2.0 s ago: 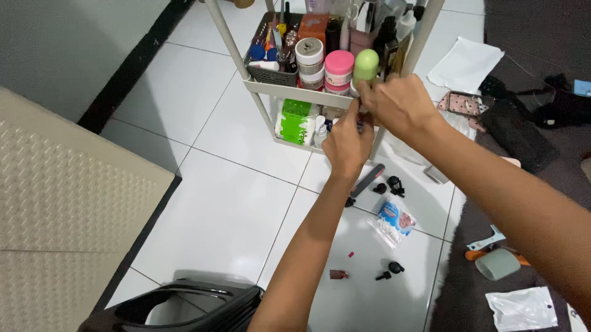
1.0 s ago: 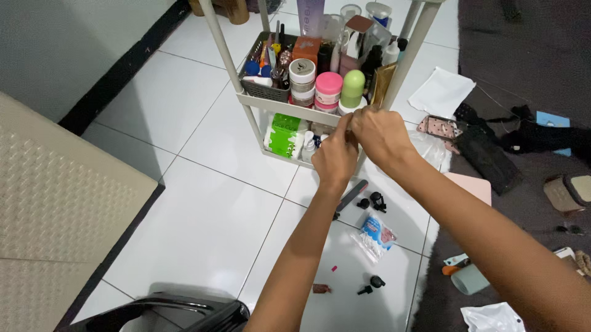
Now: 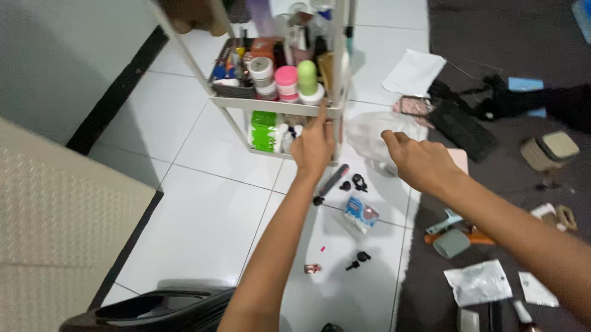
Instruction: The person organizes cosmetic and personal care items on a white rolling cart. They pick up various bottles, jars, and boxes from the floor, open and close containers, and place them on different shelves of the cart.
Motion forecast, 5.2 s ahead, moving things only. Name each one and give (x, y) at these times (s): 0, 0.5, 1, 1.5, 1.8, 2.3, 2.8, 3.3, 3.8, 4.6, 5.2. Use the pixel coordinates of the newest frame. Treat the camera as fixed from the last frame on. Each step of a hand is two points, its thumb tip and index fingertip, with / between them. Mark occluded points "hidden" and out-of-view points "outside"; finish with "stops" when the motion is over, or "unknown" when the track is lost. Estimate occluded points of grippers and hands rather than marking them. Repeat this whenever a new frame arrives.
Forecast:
small red gadget with black cord: hidden outside outside outside outside (537, 268) stops
cream flower-shaped puff: hidden outside outside outside outside outside (571, 202) (552, 247) stops
beige scrunchie hair tie: (566, 217) (566, 217) (566, 217) (566, 217) (566, 217) (566, 217) (566, 217) (566, 217) (525, 228) hidden hidden
light blue comb: (444, 221) (444, 221) (444, 221) (444, 221) (444, 221) (444, 221) (444, 221) (444, 221) (440, 204) (454, 217) hidden
left hand: (328, 124)/(323, 98) (445, 193)/(460, 181) (459, 243)/(474, 235) (501, 252)/(509, 248) (509, 244)/(517, 241) (538, 222)/(541, 218) (523, 221)/(527, 222) (497, 219)/(498, 218) (443, 223)/(438, 207) (471, 196)/(462, 205) (530, 170)/(572, 199)
right hand: (406, 158)/(390, 136) (583, 241)/(571, 206) outside (567, 294)/outside outside outside (540, 227)/(542, 208) (547, 194)/(540, 169) (514, 232)/(511, 226) (516, 221)/(502, 198) (535, 215)/(533, 189)

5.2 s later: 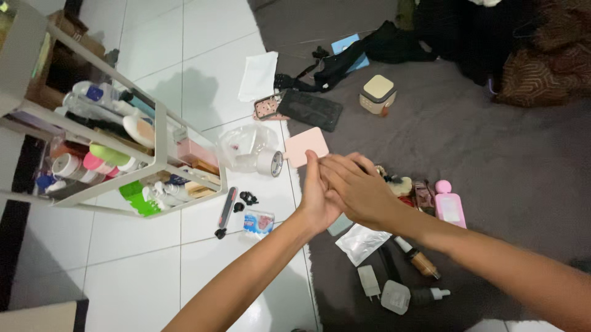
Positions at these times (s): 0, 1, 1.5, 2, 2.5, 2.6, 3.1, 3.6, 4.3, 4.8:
white square makeup palette: (391, 147) (391, 147) (391, 147) hidden hidden hidden hidden hidden (366, 177) (339, 164)
round black tin with blue label: hidden (325, 202) (318, 169) (291, 175) (248, 193) (264, 197) (245, 188) (226, 187) (285, 202) (302, 204)
small white scrap: hidden (318, 178) (331, 181) (341, 183) hidden hidden hidden hidden hidden hidden
left hand: (306, 154)/(356, 157) (312, 170)/(329, 170) (305, 172)/(330, 174) (275, 162)/(291, 169) (238, 181)/(245, 188) (256, 185)/(260, 193) (239, 177)/(242, 183) (218, 178)/(225, 183) (293, 202)/(295, 197) (302, 178)/(316, 189)
right hand: (337, 184)/(325, 164) (325, 187)/(310, 169) (323, 215)/(296, 204) (337, 176)/(333, 175) (343, 176)/(354, 198) (340, 172)/(349, 196) (304, 155)/(316, 158) (251, 132)/(268, 127) (369, 190)/(372, 170) (351, 170)/(346, 161)

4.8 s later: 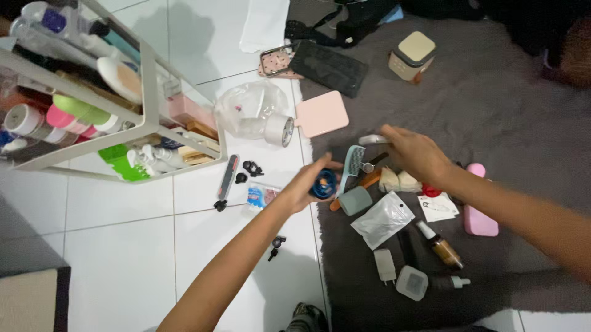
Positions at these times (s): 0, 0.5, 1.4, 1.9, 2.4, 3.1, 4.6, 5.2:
white square makeup palette: (373, 140) (309, 129) hidden hidden hidden hidden hidden hidden
round black tin with blue label: (323, 184) (321, 168) hidden hidden hidden hidden hidden hidden
right hand: (384, 148)/(379, 136) (323, 152)/(307, 115) unknown

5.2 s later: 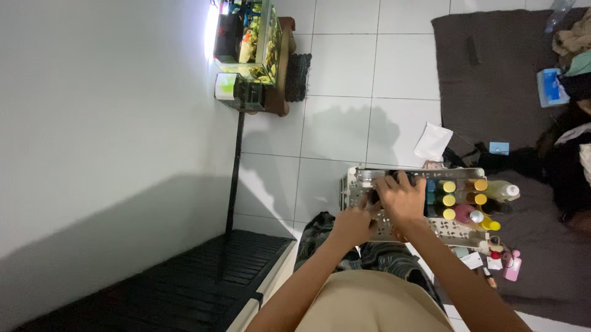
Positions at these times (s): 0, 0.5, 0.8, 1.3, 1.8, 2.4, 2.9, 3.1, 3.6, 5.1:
white square makeup palette: hidden (372, 185) (378, 187) (461, 176) outside hidden hidden hidden hidden hidden
round black tin with blue label: hidden (352, 207) (337, 194) (395, 198) outside outside outside outside outside hidden
left hand: (374, 224)/(378, 201) (360, 206)/(357, 195) (349, 191)/(348, 184) (419, 188)/(430, 150) outside unknown
right hand: (381, 188)/(380, 180) (384, 199)/(376, 188) (391, 207)/(376, 188) (485, 204)/(489, 196) outside unknown

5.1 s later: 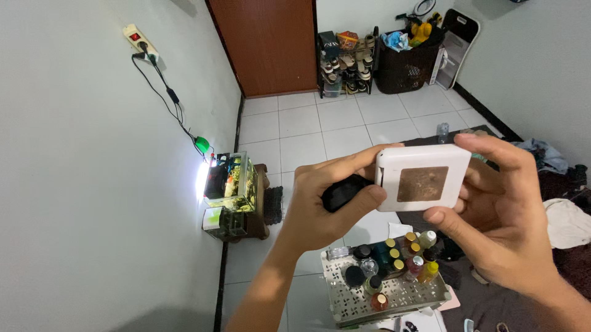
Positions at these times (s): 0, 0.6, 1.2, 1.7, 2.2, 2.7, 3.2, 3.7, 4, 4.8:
white square makeup palette: (421, 179) (418, 179) (422, 169) (440, 170) (455, 172) (461, 172) (475, 175) (470, 173) (425, 162) (368, 209)
round black tin with blue label: (344, 193) (342, 189) (356, 164) (370, 161) (379, 163) (386, 162) (390, 162) (387, 156) (377, 173) (334, 214)
left hand: (387, 192)/(392, 147) (383, 186)/(388, 146) (407, 176)/(402, 141) (423, 166)/(420, 146) (434, 165)/(431, 146) (444, 165)/(439, 143) (455, 165)/(447, 144) (443, 158)/(441, 139) (422, 176)/(404, 135) (354, 234)/(357, 184)
right hand: (433, 213)/(465, 140) (428, 208)/(453, 151) (437, 179)/(445, 176) (466, 178)/(452, 172) (474, 183)/(462, 149) (476, 184)/(460, 147) (490, 192)/(475, 148) (489, 191)/(475, 152) (425, 188)/(452, 175) (405, 215)/(414, 172)

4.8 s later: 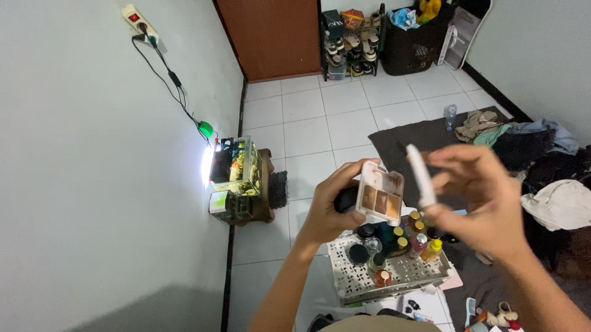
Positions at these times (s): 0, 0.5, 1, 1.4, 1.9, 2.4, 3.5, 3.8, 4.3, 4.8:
white square makeup palette: (381, 194) (380, 199) (380, 199) (387, 205) (397, 234) (334, 287) outside outside outside outside
round black tin with blue label: (346, 198) (345, 205) (349, 209) (357, 213) (372, 247) (311, 301) hidden hidden outside hidden
left hand: (366, 219)/(370, 168) (359, 225)/(372, 171) (375, 227)/(372, 171) (384, 235)/(380, 177) (401, 259)/(385, 209) (336, 294)/(329, 287) outside outside outside outside
right hand: (421, 201)/(432, 156) (423, 206)/(439, 155) (379, 228)/(389, 174) (388, 236)/(396, 181) (402, 261)/(404, 212) (342, 294)/(340, 268) outside outside outside outside/(395, 328)

